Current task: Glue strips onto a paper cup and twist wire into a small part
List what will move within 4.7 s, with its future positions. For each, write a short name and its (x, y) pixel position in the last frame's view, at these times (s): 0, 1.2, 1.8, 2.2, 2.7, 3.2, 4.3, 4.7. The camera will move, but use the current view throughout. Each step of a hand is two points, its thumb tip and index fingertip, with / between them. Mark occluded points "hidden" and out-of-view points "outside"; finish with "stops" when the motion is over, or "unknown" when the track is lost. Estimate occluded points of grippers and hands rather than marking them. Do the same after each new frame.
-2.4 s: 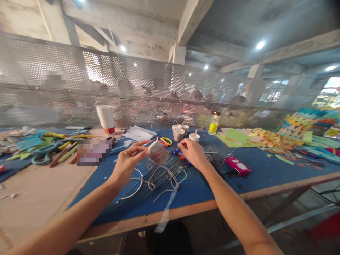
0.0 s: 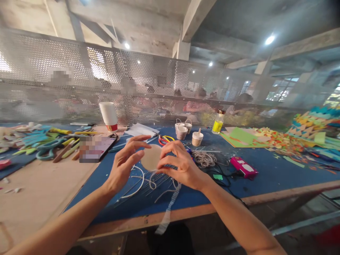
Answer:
small white paper cup wrapped in strips: (152, 158) (153, 156) (159, 150) (154, 154) (154, 156) (155, 154) (158, 160) (155, 156)
left hand: (144, 152)/(151, 149) (158, 172)/(154, 144) (155, 165)/(155, 153) (154, 166)/(159, 162) (154, 166)/(159, 167) (156, 168)/(157, 159) (157, 161)/(154, 160) (153, 155)/(148, 155)
right hand: (158, 171)/(158, 169) (163, 169)/(161, 167) (168, 165)/(162, 164) (164, 169)/(160, 168) (163, 170)/(160, 169) (163, 167)/(160, 165) (178, 143)/(177, 142) (184, 157)/(192, 161)

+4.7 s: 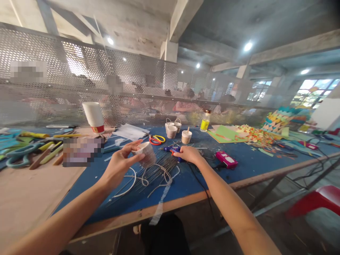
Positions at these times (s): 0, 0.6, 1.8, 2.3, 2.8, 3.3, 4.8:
blue hot glue gun: (174, 149) (178, 134) (165, 153) stops
left hand: (145, 153)/(140, 154) (140, 151)/(139, 150) (145, 152)/(144, 153) (145, 153)/(146, 150) (145, 153)/(146, 147) (144, 153)/(144, 149) (143, 152)/(143, 150)
right hand: (174, 154)/(182, 157) (179, 138)/(177, 140) (165, 162)/(165, 161) (165, 160)/(168, 161) stops

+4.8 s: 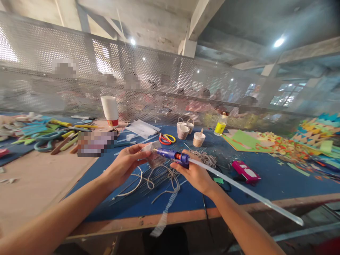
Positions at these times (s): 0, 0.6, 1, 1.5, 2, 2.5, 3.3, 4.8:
small white paper cup wrapped in strips: (155, 154) (155, 155) (155, 157) (157, 162) (158, 168) (158, 167) (159, 164) (155, 153)
blue hot glue gun: (174, 156) (191, 147) (183, 152) (193, 155) stops
left hand: (151, 152)/(151, 149) (150, 152)/(150, 150) (151, 154)/(153, 150) (155, 158)/(157, 152) (157, 163)/(159, 157) (156, 162)/(159, 157) (156, 160)/(158, 155) (158, 169)/(153, 143)
right hand: (173, 165)/(178, 165) (187, 149)/(185, 153) (182, 153)/(188, 161) (179, 142)/(176, 143) (156, 155)/(154, 156) (164, 158)/(162, 157) (165, 155)/(167, 151) (173, 163)/(164, 155)

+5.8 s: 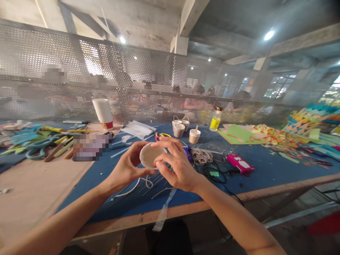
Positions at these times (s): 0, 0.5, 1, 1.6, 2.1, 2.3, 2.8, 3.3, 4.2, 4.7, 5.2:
small white paper cup wrapped in strips: (152, 156) (150, 153) (151, 154) (151, 154) (152, 153) (150, 153) (148, 152) stops
left hand: (156, 171)/(151, 147) (155, 167)/(150, 145) (156, 169)/(152, 146) (156, 167)/(152, 147) (155, 167)/(152, 147) (154, 167)/(152, 146) (152, 163)/(147, 145) stops
right hand: (160, 164)/(156, 166) (156, 169)/(151, 164) (156, 168)/(152, 166) (156, 165)/(154, 164) (155, 166)/(152, 162) (162, 154)/(155, 150) (143, 158)/(143, 155) (141, 162)/(146, 161) (142, 160)/(141, 159) (143, 163)/(144, 156) (143, 162)/(142, 165)

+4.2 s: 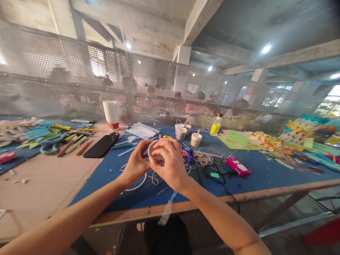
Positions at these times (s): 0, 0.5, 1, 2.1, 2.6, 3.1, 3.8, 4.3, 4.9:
small white paper cup wrapped in strips: (156, 150) (156, 149) (157, 151) (156, 149) (157, 149) (158, 150) (164, 167) (163, 166) (160, 155)
left hand: (161, 161)/(156, 145) (161, 160)/(155, 144) (160, 161)/(155, 144) (160, 160)/(154, 143) (161, 160)/(155, 144) (163, 162)/(158, 144) (161, 180)/(169, 163) (160, 179)/(167, 162) (160, 169)/(164, 148)
right hand: (153, 157)/(152, 156) (154, 160)/(155, 154) (154, 159)/(153, 162) (153, 159)/(156, 154) (157, 159)/(159, 159) (162, 156)/(160, 149) (158, 156)/(157, 156) (162, 152)/(156, 154) (170, 142)/(163, 143)

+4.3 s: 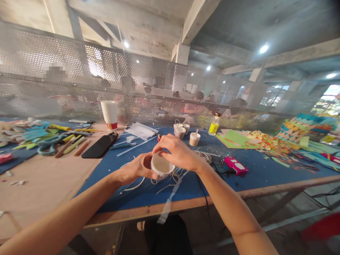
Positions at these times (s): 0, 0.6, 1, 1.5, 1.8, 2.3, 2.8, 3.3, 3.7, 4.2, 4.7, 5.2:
small white paper cup wrapped in strips: (162, 165) (159, 155) (160, 155) (162, 158) (162, 159) (158, 148) stops
left hand: (158, 178)/(166, 162) (158, 169)/(162, 147) (160, 168)/(163, 147) (161, 170)/(164, 150) (161, 171)/(163, 150) (159, 160)/(158, 142) (159, 158)/(162, 144) (160, 159)/(158, 146) (159, 156)/(159, 148) (159, 156)/(163, 149) (161, 158)/(155, 150) (160, 159)/(155, 147)
right hand: (161, 152)/(154, 154) (168, 142)/(161, 143) (169, 144)/(163, 143) (166, 148)/(163, 145) (167, 149)/(164, 147) (163, 154)/(163, 138) (165, 149)/(168, 133) (160, 153)/(165, 134) (161, 153)/(164, 135) (160, 154)/(164, 134) (158, 156)/(162, 135) (154, 162)/(164, 134)

